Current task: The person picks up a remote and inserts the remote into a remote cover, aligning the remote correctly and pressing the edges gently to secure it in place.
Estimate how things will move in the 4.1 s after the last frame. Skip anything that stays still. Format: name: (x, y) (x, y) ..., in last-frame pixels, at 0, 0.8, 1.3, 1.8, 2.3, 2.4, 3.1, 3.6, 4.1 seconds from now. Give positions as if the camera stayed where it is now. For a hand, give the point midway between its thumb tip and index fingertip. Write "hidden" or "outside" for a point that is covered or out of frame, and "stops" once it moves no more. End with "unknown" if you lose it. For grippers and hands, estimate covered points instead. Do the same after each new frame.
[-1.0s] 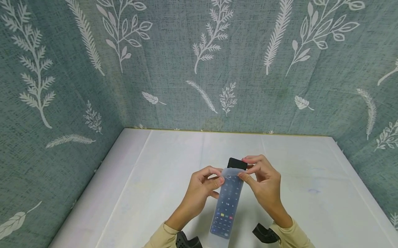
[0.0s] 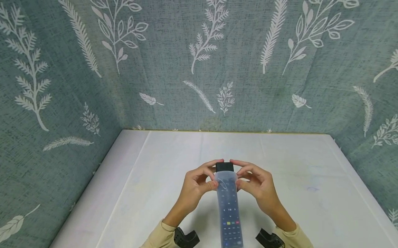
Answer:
black remote control: (228, 205) (232, 207) (232, 209) (229, 211) (233, 208) (233, 207) (235, 208) (238, 210) (235, 208)
translucent silicone remote cover: (229, 210) (232, 212) (232, 213) (228, 215) (233, 212) (234, 212) (237, 213) (239, 214) (235, 212)
left hand: (213, 182) (217, 182) (216, 184) (216, 187) (219, 183) (218, 183) (220, 188) (221, 183) (220, 181)

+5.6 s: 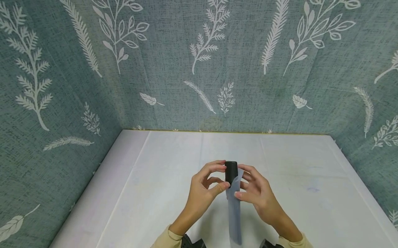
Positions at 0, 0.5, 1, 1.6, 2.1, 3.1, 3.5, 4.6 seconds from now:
black remote control: (234, 201) (228, 205) (228, 207) (228, 205) (229, 206) (231, 211) stops
translucent silicone remote cover: (234, 209) (228, 212) (228, 214) (227, 214) (228, 214) (231, 217) stops
left hand: (223, 175) (218, 175) (219, 176) (219, 175) (219, 175) (217, 187) (217, 182) (221, 182)
right hand: (230, 179) (228, 179) (234, 183) (235, 184) (233, 177) (231, 182) (232, 183) (236, 189)

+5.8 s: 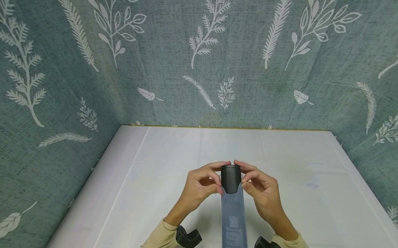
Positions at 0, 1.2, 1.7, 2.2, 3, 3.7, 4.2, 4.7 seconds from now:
black remote control: (233, 207) (232, 207) (230, 202) (226, 199) (225, 205) (226, 202) (239, 199) (234, 192)
translucent silicone remote cover: (234, 214) (232, 214) (230, 211) (225, 206) (224, 211) (226, 207) (240, 206) (234, 196)
left hand: (216, 187) (217, 182) (222, 177) (217, 171) (218, 179) (218, 173) (221, 174) (221, 162)
right hand: (236, 181) (232, 178) (228, 177) (230, 173) (233, 176) (232, 175) (234, 167) (235, 159)

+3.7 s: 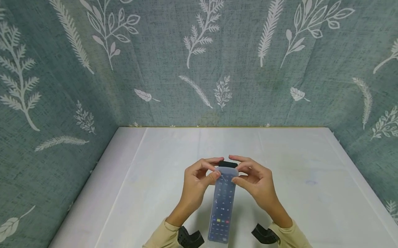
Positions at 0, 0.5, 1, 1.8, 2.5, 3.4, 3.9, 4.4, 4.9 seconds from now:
black remote control: (223, 201) (236, 197) (230, 191) (228, 188) (228, 186) (228, 195) (231, 184) (231, 187) (231, 189)
translucent silicone remote cover: (223, 206) (237, 204) (230, 195) (228, 188) (227, 190) (228, 195) (231, 187) (231, 190) (231, 191)
left hand: (214, 172) (218, 173) (217, 161) (217, 150) (217, 158) (220, 158) (220, 160) (219, 163) (220, 166)
right hand: (229, 174) (231, 165) (231, 158) (233, 149) (230, 157) (233, 157) (233, 158) (232, 161) (229, 165)

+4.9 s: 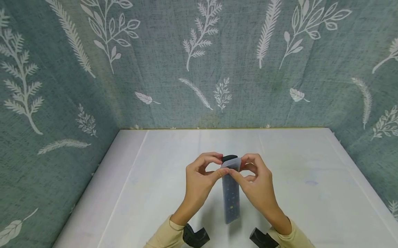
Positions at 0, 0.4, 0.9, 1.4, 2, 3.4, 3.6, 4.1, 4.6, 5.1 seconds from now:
black remote control: (231, 189) (233, 189) (232, 194) (238, 192) (231, 192) (230, 182) (233, 190) (236, 196) (236, 194) (241, 202)
translucent silicone remote cover: (231, 192) (233, 192) (233, 198) (239, 196) (232, 196) (229, 188) (233, 194) (236, 199) (236, 197) (242, 206)
left hand: (220, 167) (222, 167) (223, 169) (222, 169) (219, 170) (228, 176) (231, 174) (231, 175) (227, 172) (229, 181)
right hand: (229, 166) (233, 165) (229, 168) (235, 165) (230, 172) (237, 172) stops

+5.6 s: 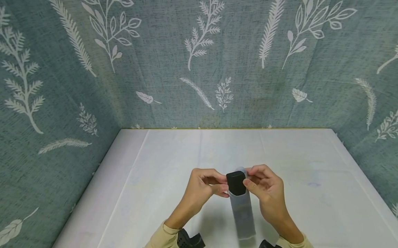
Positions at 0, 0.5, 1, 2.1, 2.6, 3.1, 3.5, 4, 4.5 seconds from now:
black remote control: (241, 205) (241, 201) (243, 200) (246, 202) (247, 206) (248, 203) (246, 200) (247, 192) (244, 190)
translucent silicone remote cover: (242, 207) (242, 204) (244, 203) (247, 205) (248, 208) (248, 205) (247, 203) (247, 194) (244, 192)
left hand: (225, 184) (225, 181) (225, 181) (225, 183) (224, 185) (225, 188) (231, 190) (234, 189) (232, 181)
right hand: (241, 177) (240, 176) (237, 180) (238, 185) (239, 186) (241, 185) stops

